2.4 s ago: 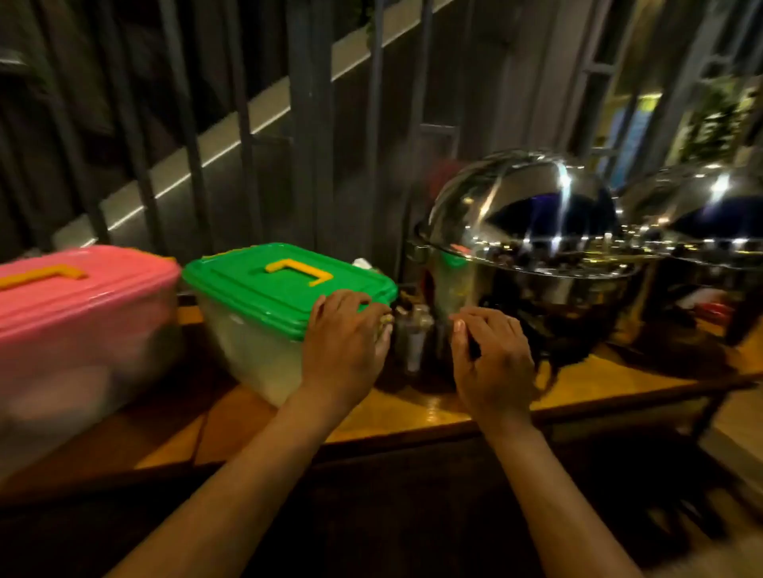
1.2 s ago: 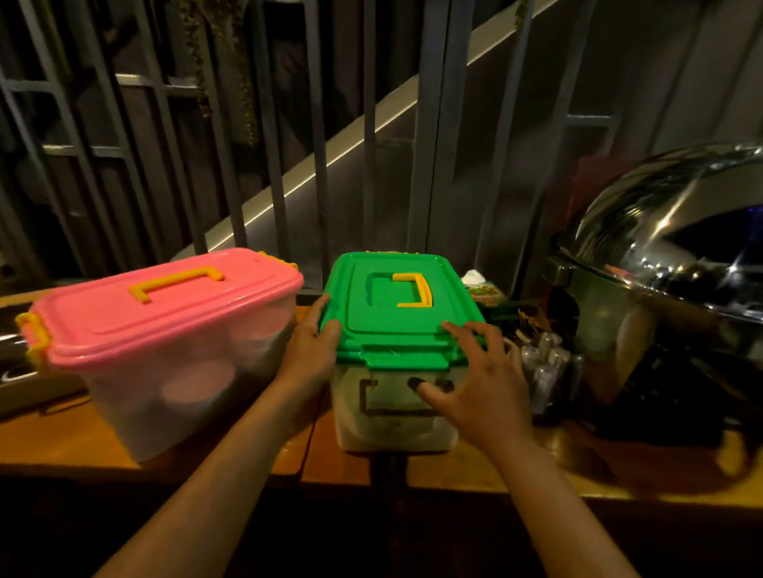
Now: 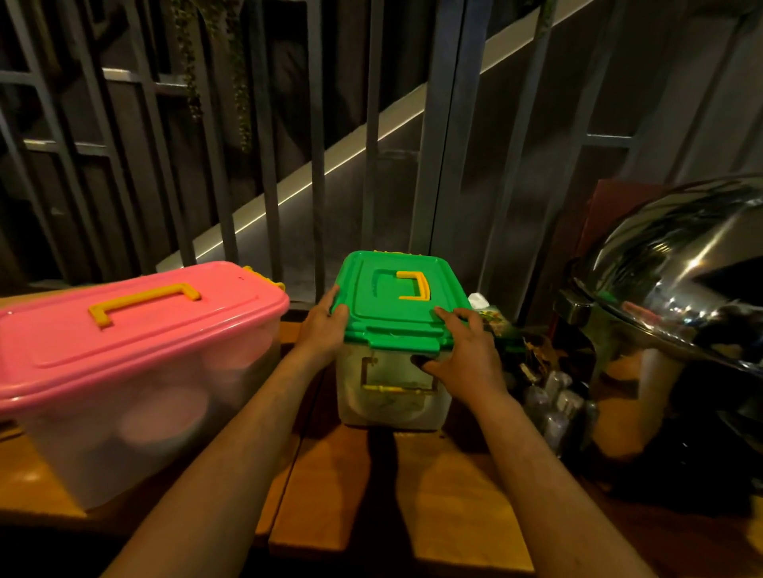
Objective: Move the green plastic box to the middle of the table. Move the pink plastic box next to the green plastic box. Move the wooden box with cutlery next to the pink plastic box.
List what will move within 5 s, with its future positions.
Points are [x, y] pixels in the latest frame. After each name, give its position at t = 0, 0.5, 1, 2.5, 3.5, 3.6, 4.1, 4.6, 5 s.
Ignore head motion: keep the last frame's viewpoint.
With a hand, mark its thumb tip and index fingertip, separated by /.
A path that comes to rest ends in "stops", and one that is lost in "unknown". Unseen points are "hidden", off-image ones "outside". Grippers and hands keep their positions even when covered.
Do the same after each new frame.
plastic box with green lid: [397, 334] [401, 335] [424, 333] stops
plastic box with pink lid: [143, 369] [143, 369] [102, 375] [257, 333] [286, 325] stops
left hand: [345, 304]/[336, 287] [297, 358]/[305, 338] outside [204, 351]/[204, 301] outside/[13, 361] outside outside outside outside
right hand: [417, 359]/[438, 309] [387, 374]/[415, 311] outside/[8, 345] [258, 343]/[288, 305] [130, 379]/[134, 338] [45, 390]/[52, 347] outside outside outside

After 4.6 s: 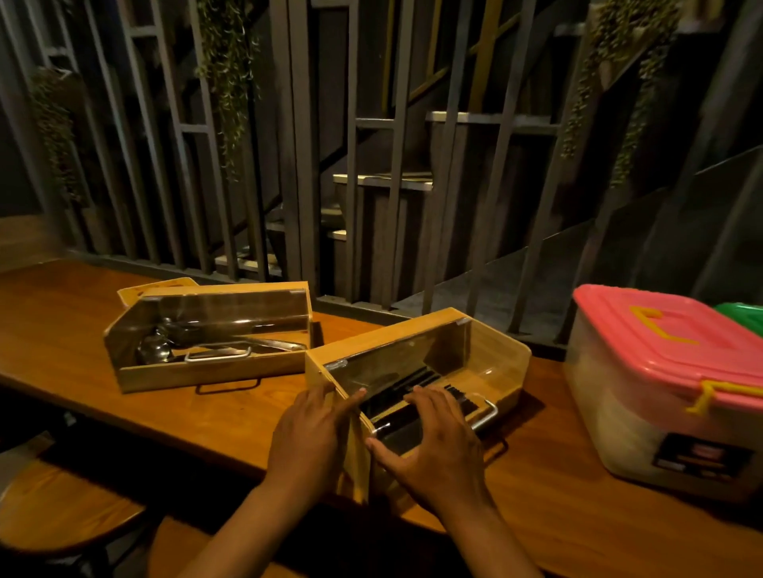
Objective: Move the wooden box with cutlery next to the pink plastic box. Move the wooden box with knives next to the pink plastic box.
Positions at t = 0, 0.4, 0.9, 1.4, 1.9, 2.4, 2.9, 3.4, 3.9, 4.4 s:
wooden box with dark chopsticks: [417, 391] [416, 394] [466, 408] [519, 399] [513, 379] stops
wooden box with metal cutlery: [212, 334] [212, 334] [212, 334] [212, 334] [212, 334] [212, 334] [212, 334] [218, 332] [198, 332] [194, 337]
left hand: [355, 424]/[367, 381] [329, 358]/[329, 343] [413, 390]/[400, 364] [484, 392]/[452, 366] [485, 369]/[456, 349] [423, 393]/[420, 376] [182, 374]/[187, 358] [120, 333]/[122, 314] [95, 328]/[110, 312] [136, 322]/[143, 310]
right hand: [368, 437]/[402, 395] [357, 426]/[395, 379] [460, 456]/[502, 408] [544, 446]/[567, 393] [541, 413]/[559, 370] [499, 393]/[515, 354] [238, 392]/[255, 359] [174, 366]/[187, 336] [128, 352]/[164, 322] [136, 359]/[176, 326]

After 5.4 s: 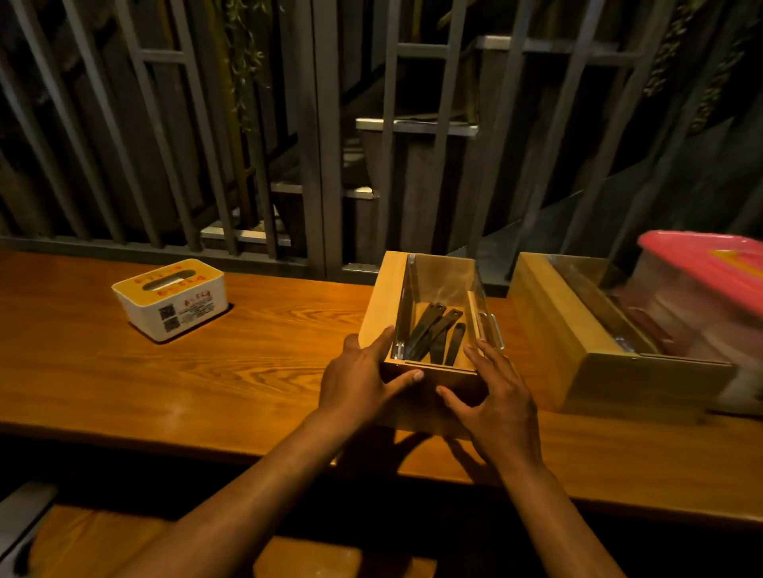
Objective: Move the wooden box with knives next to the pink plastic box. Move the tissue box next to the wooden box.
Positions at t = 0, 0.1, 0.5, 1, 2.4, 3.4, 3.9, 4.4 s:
wooden box with metal cutlery: [427, 334] [442, 332] [465, 323] [469, 318] [490, 325] stops
white tissue box with yellow top: [172, 299] [172, 299] [172, 299] [172, 299] [186, 299] [340, 337] [370, 303] [383, 279]
left hand: [421, 370]/[391, 320] [443, 368]/[410, 320] [482, 353]/[446, 311] [474, 346]/[450, 305] [172, 338]/[178, 298] [317, 352]/[326, 331] [354, 311]/[353, 300] [360, 301]/[369, 270]
right hand: [440, 390]/[467, 344] [462, 387]/[488, 341] [500, 365]/[521, 325] [508, 356]/[526, 316] [219, 340]/[231, 310] [328, 359]/[338, 339] [382, 337]/[379, 293] [393, 317]/[391, 271]

